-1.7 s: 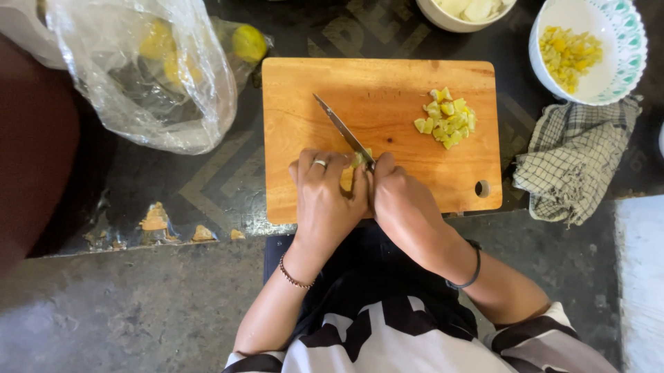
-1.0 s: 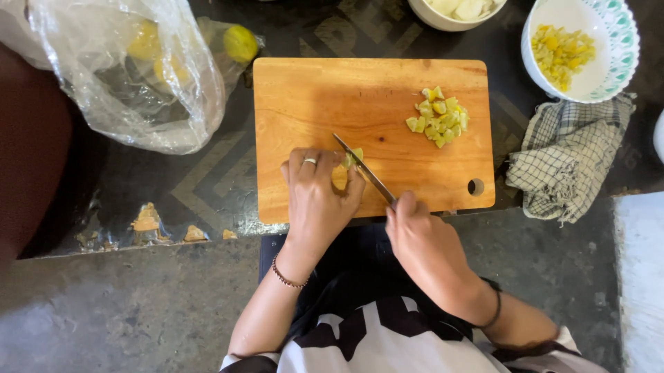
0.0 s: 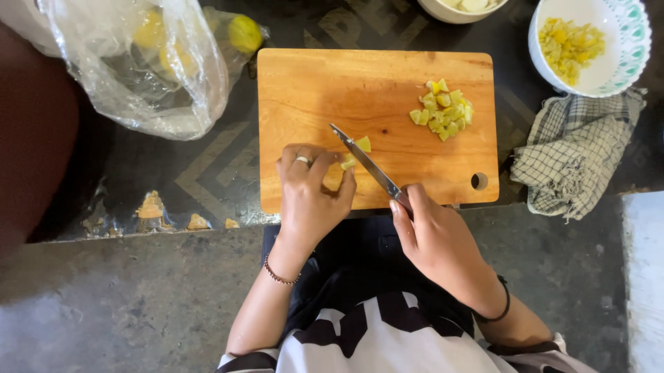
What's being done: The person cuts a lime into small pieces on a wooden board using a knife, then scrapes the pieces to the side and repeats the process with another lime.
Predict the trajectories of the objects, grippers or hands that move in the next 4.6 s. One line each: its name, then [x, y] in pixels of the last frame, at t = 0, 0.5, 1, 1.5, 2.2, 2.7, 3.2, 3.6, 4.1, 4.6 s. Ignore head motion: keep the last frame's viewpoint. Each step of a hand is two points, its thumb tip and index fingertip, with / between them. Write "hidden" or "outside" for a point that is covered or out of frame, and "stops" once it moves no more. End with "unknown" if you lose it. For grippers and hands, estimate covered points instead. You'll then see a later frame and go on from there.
kitchen knife: [378, 174] [375, 173] [375, 175] [359, 159] [364, 170] [340, 148] [375, 184] [388, 164] [409, 213] [443, 181]
small lime piece: [348, 162] [351, 160] [349, 160] [349, 159] [344, 162] [345, 162] [345, 160] [423, 136] stops
left hand: [349, 172]/[340, 159] [355, 168]/[343, 158] [349, 166]/[341, 159] [347, 166]/[342, 160] [345, 166]/[339, 159] [344, 169]/[339, 158] [343, 168]/[337, 158] [369, 180]/[354, 170] [347, 147]/[355, 129] [371, 160]/[362, 141]
right hand: [393, 208]/[408, 205] [388, 207]/[405, 203] [387, 208]/[403, 206] [366, 190]/[383, 191] [374, 198]/[394, 202] [352, 172]/[371, 174] [386, 207]/[408, 208] [396, 191]/[413, 196] [429, 242]/[444, 246] [455, 219]/[462, 224]

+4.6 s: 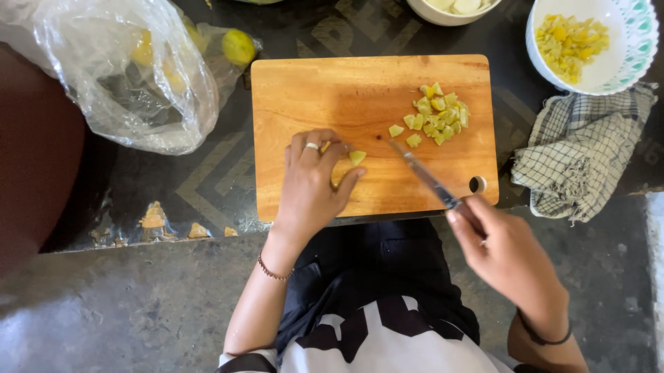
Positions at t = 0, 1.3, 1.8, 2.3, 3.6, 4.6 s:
kitchen knife: [434, 185] [384, 184] [372, 181] [344, 154] [387, 172] [371, 180]
triangular lime piece: [357, 157] [351, 158] [343, 153] stops
left hand: [359, 168]/[349, 151] [351, 168]/[344, 156] [341, 164]/[330, 154] [341, 167]/[333, 156] [339, 175]/[338, 157] [336, 170]/[331, 166]
right hand: [447, 223]/[455, 228] [399, 213]/[420, 218] [382, 208]/[403, 211] [367, 181]/[379, 183] [395, 208]/[416, 202] [386, 210]/[405, 210]

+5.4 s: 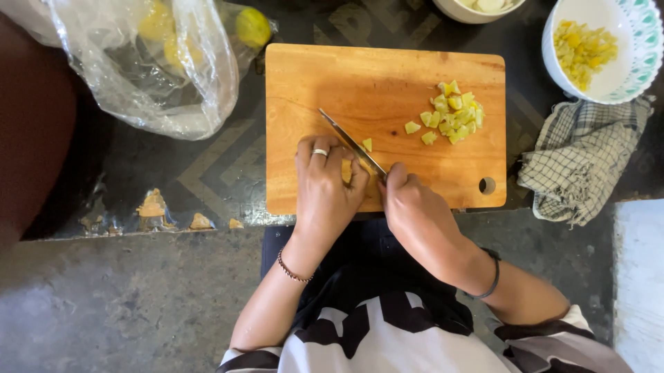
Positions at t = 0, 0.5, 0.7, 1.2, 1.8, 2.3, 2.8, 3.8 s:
kitchen knife: [366, 157] [366, 152] [400, 147] [457, 139] [465, 146] [433, 165] [481, 138] [503, 146]
triangular lime piece: [359, 151] [359, 142] [364, 138] [391, 124] [402, 111] [402, 111] hidden hidden
left hand: [354, 164]/[349, 156] [345, 151]/[338, 145] [348, 147]/[346, 138] [384, 135]/[388, 118] [393, 147]/[392, 137] [360, 122]/[360, 103] [383, 160]/[353, 119] [449, 103]/[457, 105]
right hand: [382, 186]/[401, 187] [381, 181]/[399, 178] [409, 182]/[428, 189] [457, 177]/[471, 185] [467, 182]/[479, 191] [442, 192]/[455, 196] [482, 175]/[488, 186] [502, 180]/[512, 198]

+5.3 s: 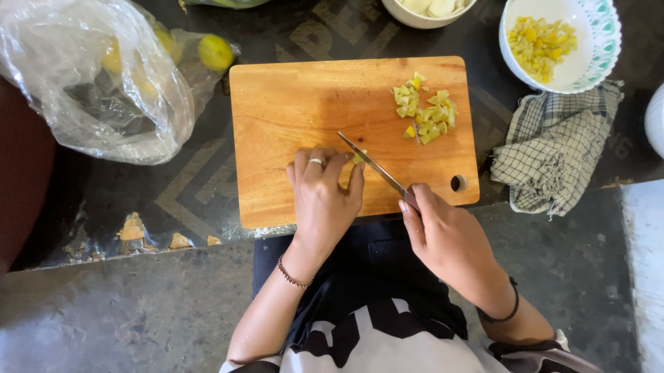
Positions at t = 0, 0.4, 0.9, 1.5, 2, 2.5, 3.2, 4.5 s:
kitchen knife: [388, 178] [380, 175] [366, 161] [358, 155] [390, 179] [387, 187] [482, 81] [451, 66]
left hand: [359, 167]/[350, 156] [357, 169]/[351, 160] [359, 172]/[352, 161] [360, 171]/[354, 162] [354, 169]/[349, 159] [330, 169]/[335, 149] [355, 170]/[344, 144] [359, 175]/[346, 147]
right hand: [403, 207]/[417, 204] [392, 203]/[411, 205] [381, 189]/[399, 193] [387, 186]/[391, 180] [403, 207]/[419, 204] [401, 214]/[419, 214] [468, 113]/[476, 126] [449, 103]/[469, 102]

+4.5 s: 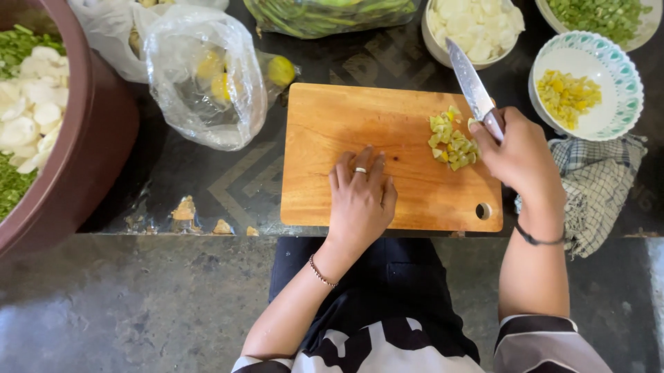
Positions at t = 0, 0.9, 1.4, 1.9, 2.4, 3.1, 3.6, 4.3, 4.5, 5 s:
kitchen knife: [477, 96] [435, 165] [425, 186] [420, 186] [406, 180] [438, 163] [445, 175] [458, 167] [475, 171] [498, 167]
pile of chopped lime: [452, 139] [452, 139] [452, 139] [452, 139] [452, 139] [452, 139] [453, 135] [465, 127] [463, 129] [521, 148]
left hand: [388, 181]/[379, 155] [399, 180]/[392, 167] [394, 174]/[392, 166] [393, 172]/[393, 169] [394, 174]/[391, 166] [392, 174]/[391, 168] [369, 185]/[347, 156] [370, 188]/[347, 158] [337, 193]/[301, 165] [318, 191]/[275, 183]
right hand: [474, 127]/[492, 129] [440, 195]/[452, 196] [435, 216]/[443, 208] [429, 216]/[442, 212] [412, 209]/[429, 209] [440, 191]/[455, 193] [453, 201]/[466, 210] [464, 196]/[475, 202] [481, 200]/[491, 201] [500, 191]/[493, 196]

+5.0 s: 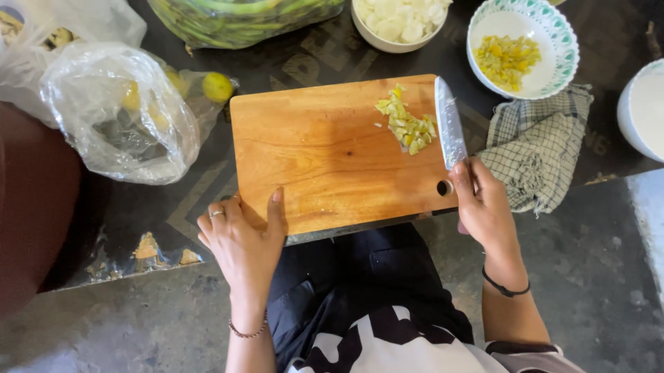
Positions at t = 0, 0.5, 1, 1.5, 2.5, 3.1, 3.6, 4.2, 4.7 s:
kitchen knife: [452, 143] [452, 183] [477, 197] [536, 180] [591, 62] [561, 41] [580, 69] [442, 148] [402, 162]
wooden cutting board: [343, 154] [346, 185] [357, 202] [361, 189] [438, 49] [448, 51] [385, 134] [336, 179] [339, 182]
pile of chopped lime: [408, 122] [408, 122] [408, 122] [408, 122] [541, 6] [539, 16] [495, 51] stops
left hand: [279, 197]/[236, 196] [281, 240]/[243, 245] [295, 265]/[291, 254] [300, 284]/[292, 268] [389, 104]/[387, 78] [394, 109]/[395, 81] [309, 200]/[306, 166] [275, 249]/[275, 222] [286, 257]/[293, 258]
right hand: [456, 167]/[454, 172] [458, 207]/[459, 188] [480, 222]/[475, 218] [536, 206]/[521, 183] [605, 86]/[607, 78] [571, 69]/[574, 61] [589, 104]/[583, 102] [463, 174]/[457, 170] [421, 182]/[424, 177]

